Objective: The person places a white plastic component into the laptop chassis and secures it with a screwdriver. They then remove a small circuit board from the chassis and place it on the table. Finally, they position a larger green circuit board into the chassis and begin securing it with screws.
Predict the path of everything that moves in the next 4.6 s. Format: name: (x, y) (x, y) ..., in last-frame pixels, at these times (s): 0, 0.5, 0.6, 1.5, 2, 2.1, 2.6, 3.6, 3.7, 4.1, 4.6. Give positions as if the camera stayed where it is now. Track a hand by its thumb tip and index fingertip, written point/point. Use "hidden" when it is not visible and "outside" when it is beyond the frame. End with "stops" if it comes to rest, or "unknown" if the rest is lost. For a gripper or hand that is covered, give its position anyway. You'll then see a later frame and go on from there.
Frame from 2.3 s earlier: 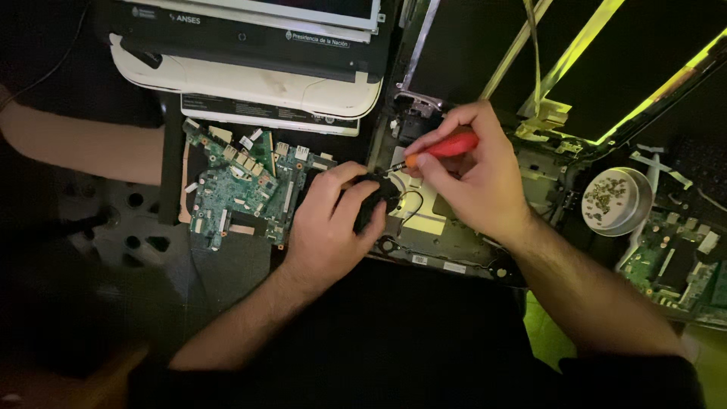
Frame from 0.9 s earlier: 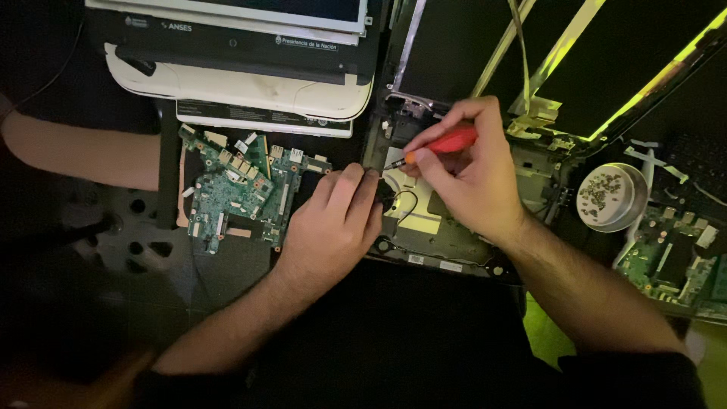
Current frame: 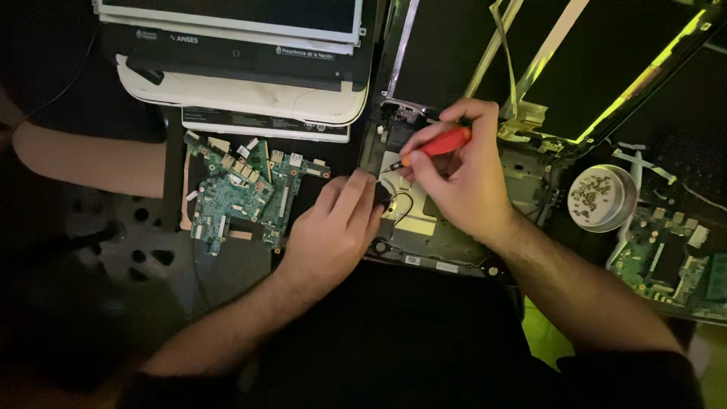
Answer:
red and orange screwdriver: (433, 148) (399, 161) (400, 162) (384, 177) (369, 172) hidden hidden hidden hidden hidden hidden
right hand: (412, 155)/(444, 125) (383, 171)/(387, 146) (384, 172)/(388, 148) (383, 191)/(374, 167) (400, 185)/(366, 158) (427, 174)/(381, 166) (383, 176)/(378, 186) (395, 174)/(386, 177) (421, 181)/(379, 176) (408, 180)/(373, 178) (405, 171)/(393, 184)

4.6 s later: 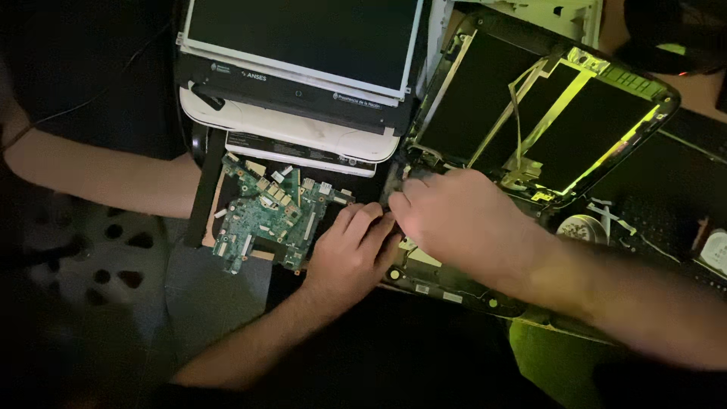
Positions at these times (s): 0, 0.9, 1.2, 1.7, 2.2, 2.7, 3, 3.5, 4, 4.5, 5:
right hand: (428, 206)/(418, 216) (428, 210)/(420, 214) (445, 211)/(412, 206) (415, 208)/(414, 207) (416, 202)/(422, 200) (430, 202)/(418, 205) (433, 197)/(419, 197) (400, 213)/(430, 193) (396, 216)/(440, 209) (430, 203)/(430, 198) (395, 208)/(446, 209)

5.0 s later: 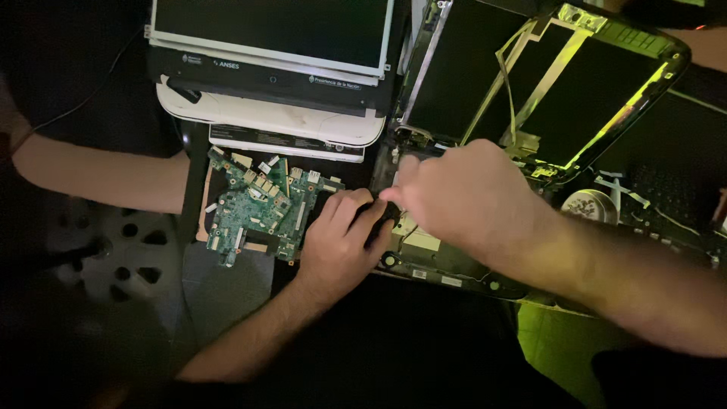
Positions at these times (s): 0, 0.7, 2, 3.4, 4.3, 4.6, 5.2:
red and orange screwdriver: hidden hidden (394, 194) hidden hidden (455, 263) (658, 256)
right hand: (382, 193)/(436, 191) (379, 197)/(418, 180) (426, 186)/(407, 177) (435, 187)/(412, 192) (388, 196)/(395, 189) (434, 258)/(438, 245) (632, 245)/(650, 246)

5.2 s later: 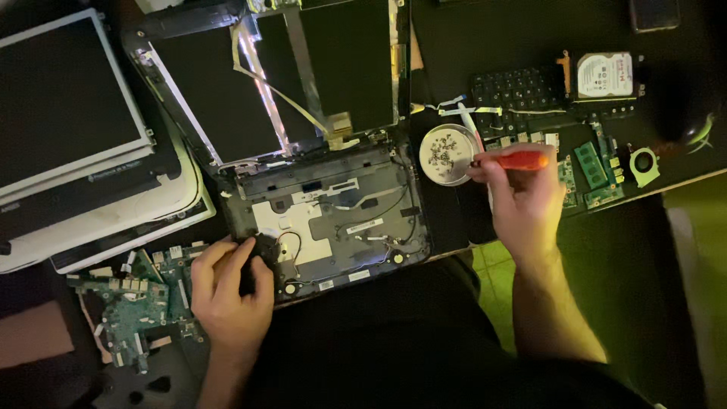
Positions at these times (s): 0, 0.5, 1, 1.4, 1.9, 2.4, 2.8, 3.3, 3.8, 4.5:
red and orange screwdriver: (513, 161) (498, 160) (510, 158) (514, 153) (362, 199) (280, 236) stops
left hand: (250, 256)/(250, 241) (254, 256)/(251, 243) (254, 255)/(249, 241) (255, 256)/(249, 242) (269, 288)/(256, 289) (274, 286)/(254, 281) (275, 286)/(257, 281) (269, 285)/(255, 281) (267, 286)/(254, 278) (270, 286)/(253, 269)
right hand: (489, 162)/(502, 155) (475, 161)/(494, 155) (484, 160)/(502, 150) (486, 154)/(502, 144) (350, 212)/(356, 193) (266, 249)/(278, 225) (266, 249)/(279, 220) (273, 248)/(282, 216) (271, 249)/(281, 218) (267, 250)/(284, 218)

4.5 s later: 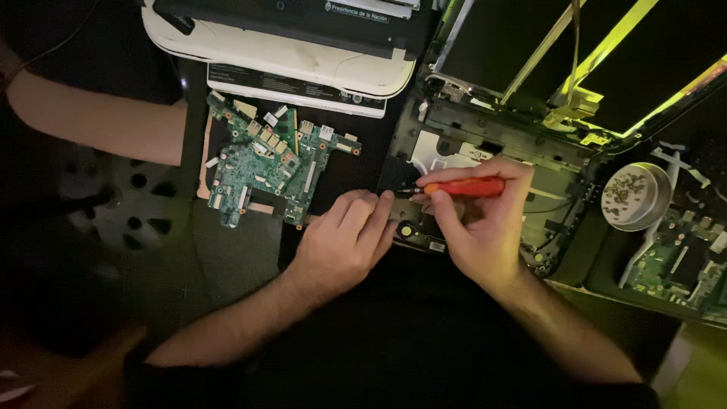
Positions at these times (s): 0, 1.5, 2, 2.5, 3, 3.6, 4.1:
red and orange screwdriver: (459, 189) (436, 196) (422, 198) (400, 211) (396, 207) stops
right hand: (431, 188)/(476, 169) (406, 194)/(435, 174) (404, 197)/(422, 163) (392, 214)/(380, 185) (380, 212)/(424, 208) (398, 227)/(438, 218) (389, 228)/(414, 202)

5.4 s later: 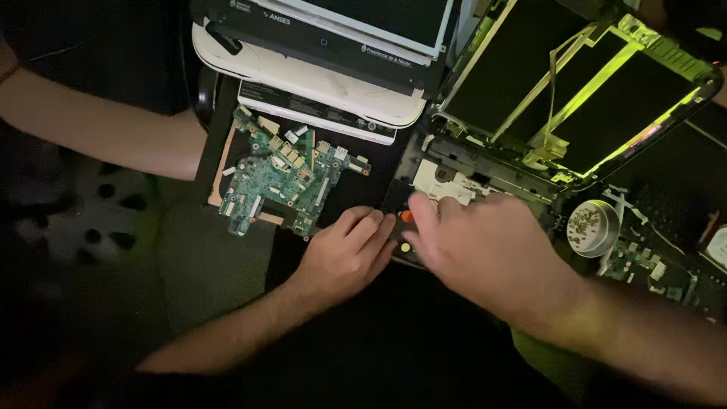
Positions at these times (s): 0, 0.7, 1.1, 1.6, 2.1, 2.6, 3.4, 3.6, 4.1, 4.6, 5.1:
red and orange screwdriver: (408, 216) (408, 215) (409, 216) (406, 218) (409, 218) (413, 218) (410, 218) (412, 219) (425, 220) (438, 220) (452, 221)
right hand: (407, 236)/(439, 221) (411, 224)/(442, 223) (400, 232)/(450, 229) (407, 239)/(440, 226) (414, 237)/(423, 202) (408, 232)/(454, 234) (409, 239)/(445, 226) (421, 232)/(442, 221) (432, 222)/(425, 229) (430, 221)/(422, 232) (454, 240)/(449, 219)

